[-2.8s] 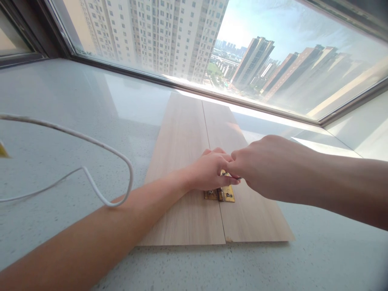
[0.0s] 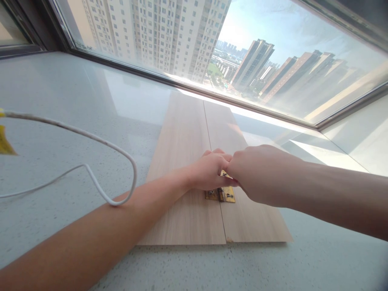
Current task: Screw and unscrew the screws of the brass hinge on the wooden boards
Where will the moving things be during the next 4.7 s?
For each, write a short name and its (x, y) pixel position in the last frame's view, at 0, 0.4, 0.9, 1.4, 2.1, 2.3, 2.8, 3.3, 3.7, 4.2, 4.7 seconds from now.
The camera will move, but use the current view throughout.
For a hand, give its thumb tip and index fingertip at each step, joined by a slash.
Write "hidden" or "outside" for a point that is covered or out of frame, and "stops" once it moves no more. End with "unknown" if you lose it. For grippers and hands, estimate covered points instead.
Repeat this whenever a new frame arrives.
small screwdriver: (233, 179) (237, 178) (244, 176) (246, 172) (247, 175) (246, 175) (250, 173) (246, 172) (246, 174) (246, 176) (244, 179)
right hand: (255, 184)/(247, 184) (266, 174)/(251, 182) (253, 176)/(252, 182) (247, 172)/(263, 185) (252, 177)/(254, 181) (261, 176)/(253, 181) (253, 176)/(256, 181) (253, 174)/(255, 182) (252, 176)/(251, 181) (260, 179)/(254, 182) (255, 180)/(251, 182)

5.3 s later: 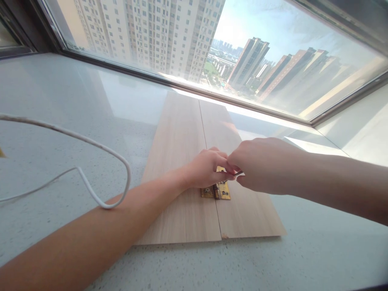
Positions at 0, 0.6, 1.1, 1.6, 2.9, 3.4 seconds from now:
right hand: (249, 175)/(247, 178) (239, 172)/(253, 176) (243, 171)/(254, 181) (248, 175)/(242, 181) (243, 173)/(247, 180) (243, 173)/(250, 181)

